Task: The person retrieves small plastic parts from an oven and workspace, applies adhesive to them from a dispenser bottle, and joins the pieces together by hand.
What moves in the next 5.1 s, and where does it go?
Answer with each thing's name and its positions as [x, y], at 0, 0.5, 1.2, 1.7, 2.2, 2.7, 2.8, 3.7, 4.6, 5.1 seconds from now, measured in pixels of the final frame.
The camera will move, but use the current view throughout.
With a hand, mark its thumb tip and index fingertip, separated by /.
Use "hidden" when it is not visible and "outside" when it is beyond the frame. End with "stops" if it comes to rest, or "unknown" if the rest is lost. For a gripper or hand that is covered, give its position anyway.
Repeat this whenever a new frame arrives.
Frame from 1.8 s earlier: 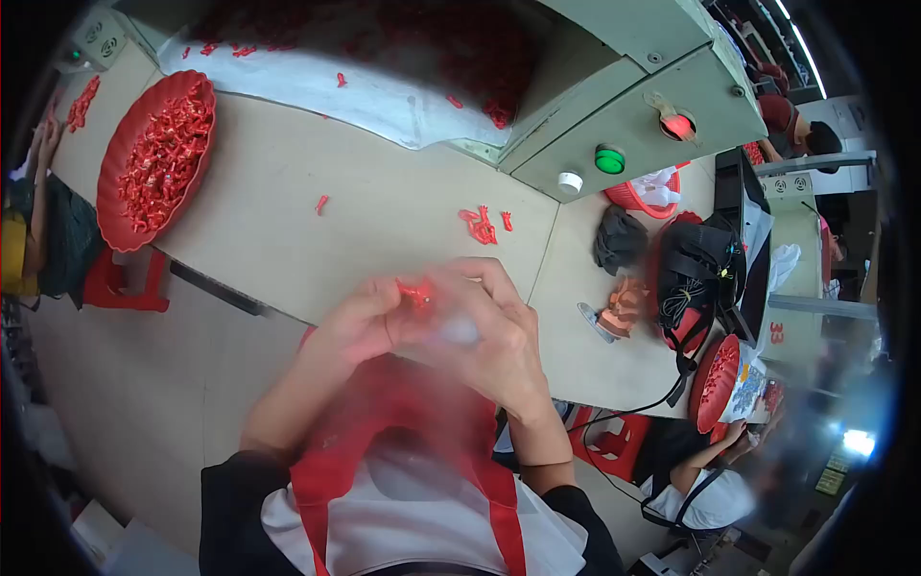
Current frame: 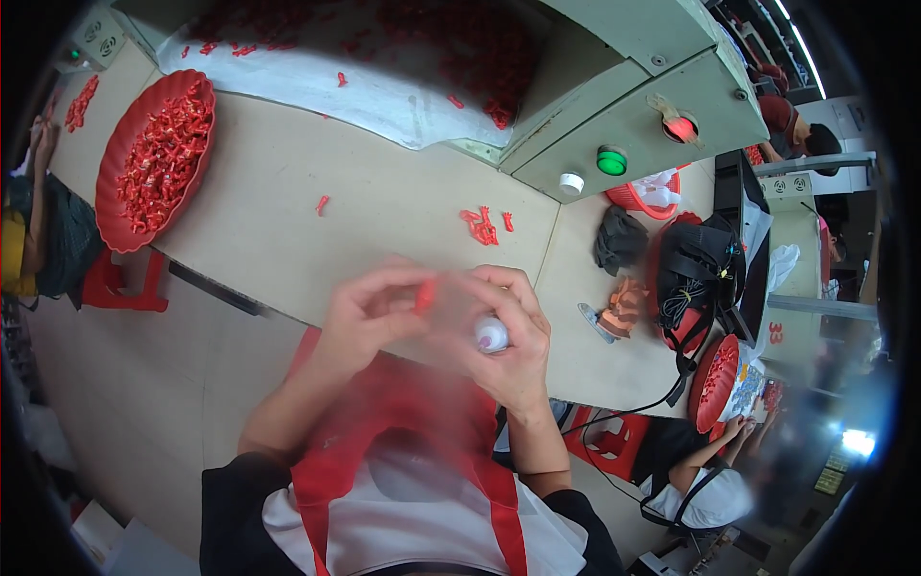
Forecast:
white glue bottle with purple nozzle: [489, 334] [490, 338] [458, 343] [454, 346] [570, 309] [584, 313] [586, 314] [611, 321] [587, 325] [582, 341]
red plastic toy figure: [424, 298] [423, 301] [421, 308] [417, 312] [378, 288] [481, 310] [495, 324] [313, 227] hidden hidden
orange and black striped cloth: [622, 308] [622, 308] [622, 308] [622, 308] [622, 308] [580, 299] [517, 313] [568, 285] [577, 281] [577, 281]
left hand: [410, 307]/[434, 275] [422, 327]/[431, 276] [392, 286]/[449, 294] [377, 299]/[438, 304] [343, 266]/[396, 271] [468, 291]/[494, 298] [484, 305]/[507, 309] [332, 252]/[323, 218] [245, 67]/[239, 48] [413, 11]/outside
right hand: [436, 333]/[462, 280] [440, 337]/[462, 278] [436, 345]/[435, 285] [433, 347]/[429, 289] [551, 307]/[569, 280] [585, 319]/[590, 313] [557, 322]/[560, 313] [593, 305]/[608, 291] [563, 312]/[578, 292] [557, 325]/[575, 307]

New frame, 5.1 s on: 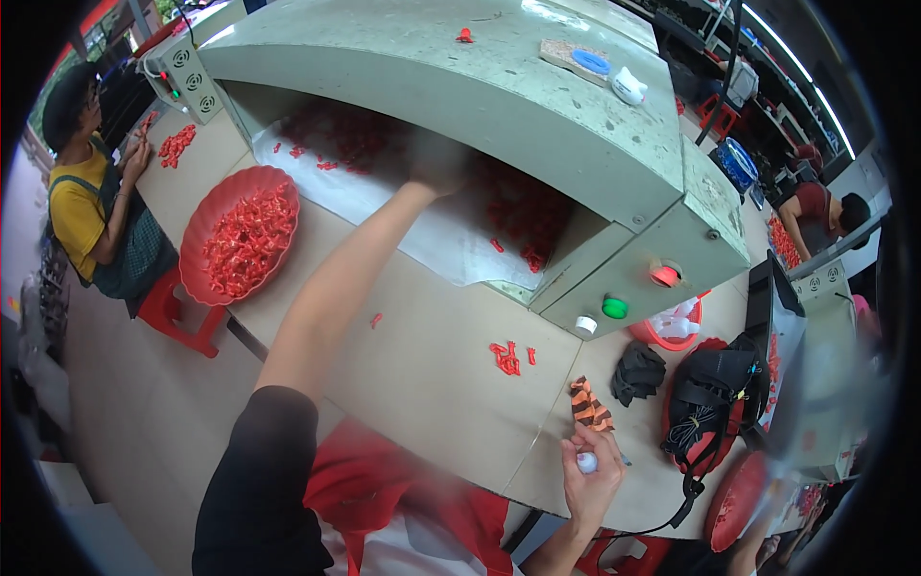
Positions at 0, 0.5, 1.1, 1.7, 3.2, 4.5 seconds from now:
white glue bottle with purple nozzle: [586, 462] [575, 467] [537, 475] [511, 484] [576, 535] [573, 523]
red plastic toy figure: hidden [466, 193] [468, 396] [464, 398] [533, 425] [516, 421]
left hand: [469, 153]/[470, 134] [443, 195]/[452, 183] [444, 383]/[474, 379] [448, 392]/[467, 376] [519, 409]/[545, 402] [506, 403]/[529, 398]
right hand: [565, 446]/[583, 432] [549, 452]/[568, 434] [513, 475]/[554, 446] [490, 473]/[512, 453] [551, 521]/[588, 504] [548, 507]/[581, 490]

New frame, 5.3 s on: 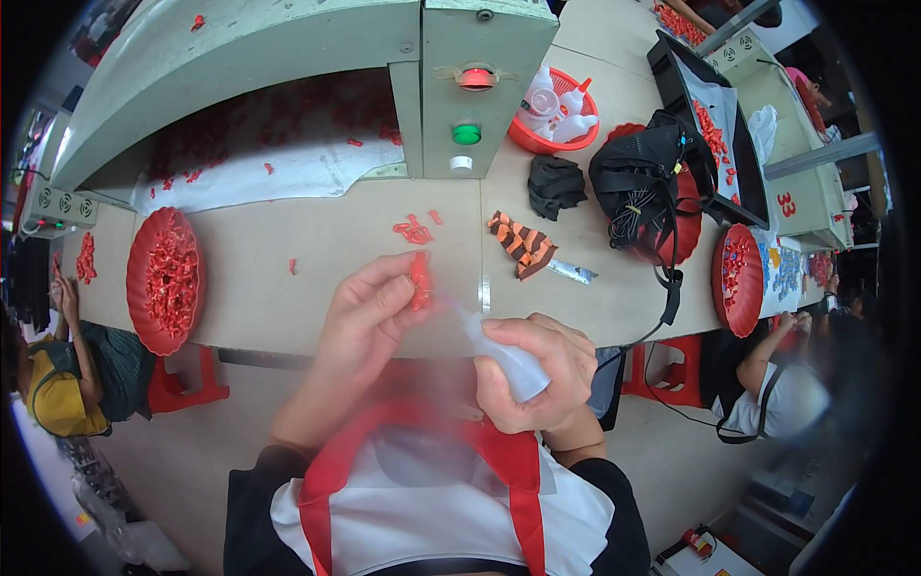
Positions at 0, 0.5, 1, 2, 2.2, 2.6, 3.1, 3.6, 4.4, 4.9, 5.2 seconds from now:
white glue bottle with purple nozzle: [512, 363] [508, 365] [496, 356] [473, 238] [498, 246] [481, 304] [448, 343] [466, 342] [479, 305] [475, 290] [467, 276]
red plastic toy figure: [420, 282] [420, 283] [410, 281] [398, 276] [399, 277] [398, 279] [392, 277] [397, 286] [395, 305] [391, 300] [384, 296]
small red plastic limb piece: [435, 216] [435, 216] [435, 216] hidden hidden hidden [401, 282] [407, 292] hidden hidden hidden
left hand: [399, 276]/[421, 254] [399, 276]/[424, 257] [388, 277]/[406, 253] [377, 276]/[397, 257] [380, 277]/[400, 258] [383, 282]/[397, 260] [387, 291]/[388, 264] [391, 301]/[392, 277] [381, 307]/[402, 283] [366, 301]/[408, 285] [371, 300]/[402, 282]
right hand: [485, 356]/[495, 326] [479, 357]/[488, 327] [471, 348]/[479, 316] [463, 239]/[462, 224] [458, 256]/[452, 248] [435, 299]/[430, 283] [435, 305]/[420, 289] [434, 309]/[427, 298] [427, 300]/[427, 293] [423, 302]/[424, 290] [417, 295]/[423, 282]

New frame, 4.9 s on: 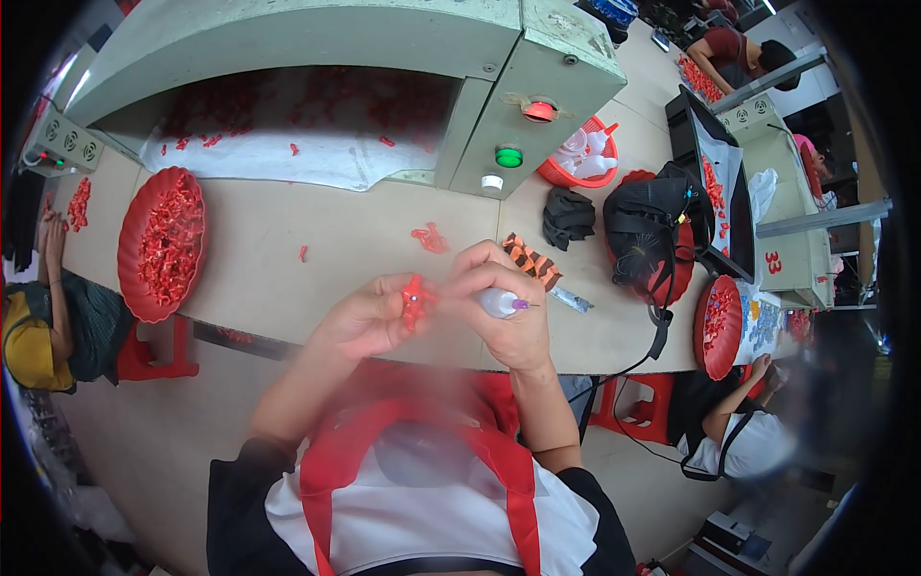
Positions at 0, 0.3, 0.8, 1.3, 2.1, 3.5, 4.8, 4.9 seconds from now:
white glue bottle with purple nozzle: [499, 302] [492, 288] [501, 281] [462, 314] [461, 305] [509, 292] [466, 336] [466, 336]
red plastic toy figure: [413, 301] [405, 296] [411, 284] [433, 289] [439, 285] [392, 258] stops
left hand: [389, 298]/[430, 289] [394, 298]/[423, 285] [399, 281]/[429, 267] [426, 288]/[450, 282] [429, 285]/[456, 273] [383, 271]/[396, 246] [390, 282]/[390, 255] [390, 283]/[390, 255]
right hand: [446, 307]/[450, 295] [441, 299]/[449, 288] [456, 282]/[468, 258] [422, 320]/[415, 267] [425, 310]/[422, 263] [496, 306]/[512, 266] [448, 332]/[454, 300] [448, 332]/[454, 300]

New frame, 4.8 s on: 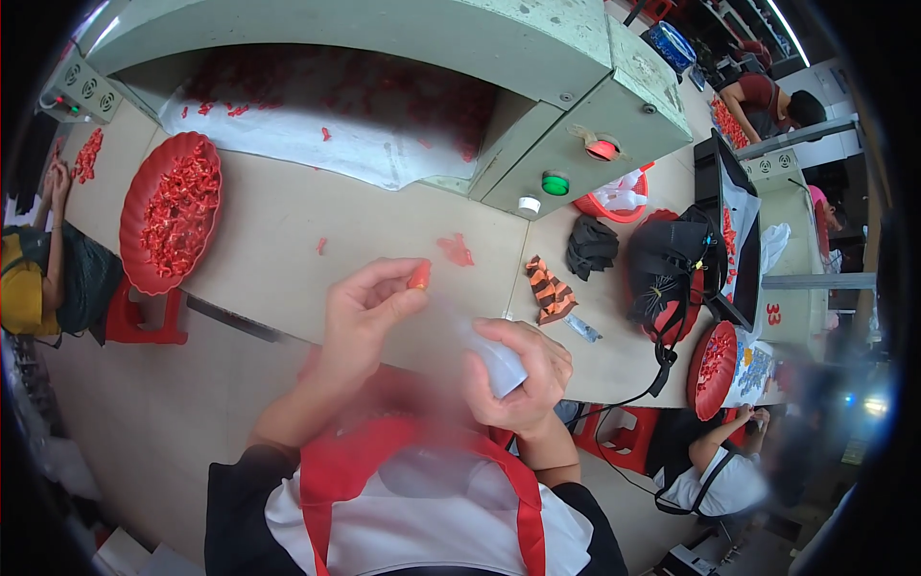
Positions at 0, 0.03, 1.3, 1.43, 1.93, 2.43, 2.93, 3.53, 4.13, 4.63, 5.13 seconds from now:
white glue bottle with purple nozzle: [494, 363] [494, 363] [496, 368] [497, 367] [496, 369] [498, 369] [460, 282] [355, 115] [423, 287] [450, 318] [461, 315]
red plastic toy figure: [419, 276] [419, 277] [421, 279] [421, 280] [420, 280] [419, 281] [357, 251] [289, 267] [336, 273] [365, 294] [375, 293]
small red plastic limb piece: [325, 134] [325, 134] [325, 134] [325, 134] [325, 134] [325, 134] [325, 134] [323, 136] [350, 289] [381, 305] [394, 299]
right hand: [474, 356]/[488, 327] [474, 356]/[488, 327] [469, 354]/[485, 330] [472, 355]/[487, 330] [466, 353]/[482, 329] [471, 354]/[486, 330] [440, 291]/[447, 262] [336, 139]/[338, 136] [375, 291]/[369, 287] [409, 309]/[403, 302] [415, 306]/[412, 294]

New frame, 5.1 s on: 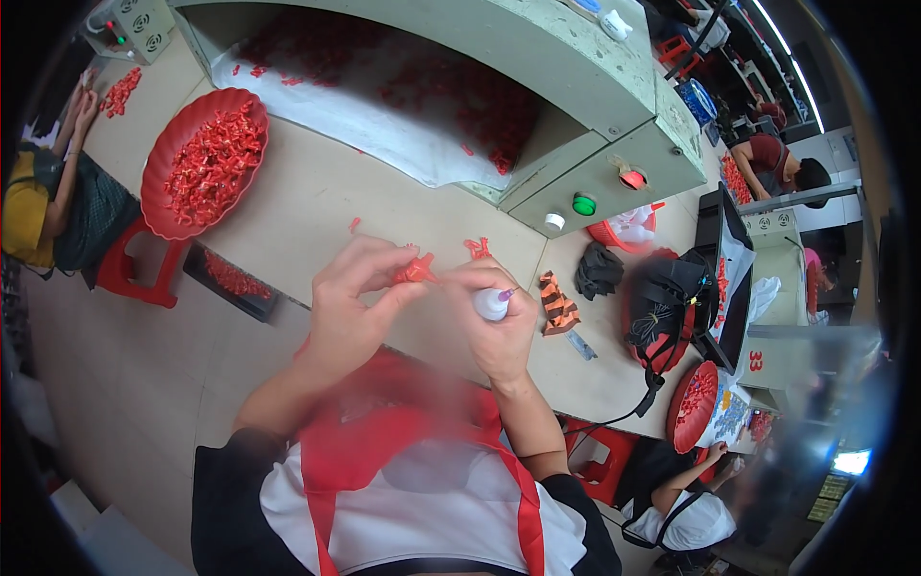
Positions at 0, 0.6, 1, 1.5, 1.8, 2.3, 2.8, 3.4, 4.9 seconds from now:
white glue bottle with purple nozzle: [491, 304] [498, 294] [493, 285] [509, 305] [566, 311] [525, 304] [497, 333] [518, 344] [567, 319]
red plastic toy figure: [414, 271] [420, 272] [421, 282] [414, 279] [422, 274] hidden hidden hidden [445, 281]
orange and black striped cloth: [557, 304] [557, 304] [557, 304] [557, 304] [548, 297] [476, 256] [485, 279] [495, 305] [558, 275]
left hand: [417, 286]/[413, 251] [428, 295]/[426, 251] [433, 304]/[431, 263] [396, 271]/[426, 271] [395, 250]/[434, 265] [420, 277]/[448, 272] [457, 326]/[468, 317] [467, 327]/[478, 324] [422, 255]/[459, 274]
right hand: [449, 290]/[449, 278] [456, 290]/[459, 282] [450, 298]/[456, 289] [472, 306]/[477, 298] [554, 307]/[568, 301] [491, 296]/[495, 279] [471, 348]/[475, 317] [501, 342]/[505, 327] [549, 308]/[561, 296]

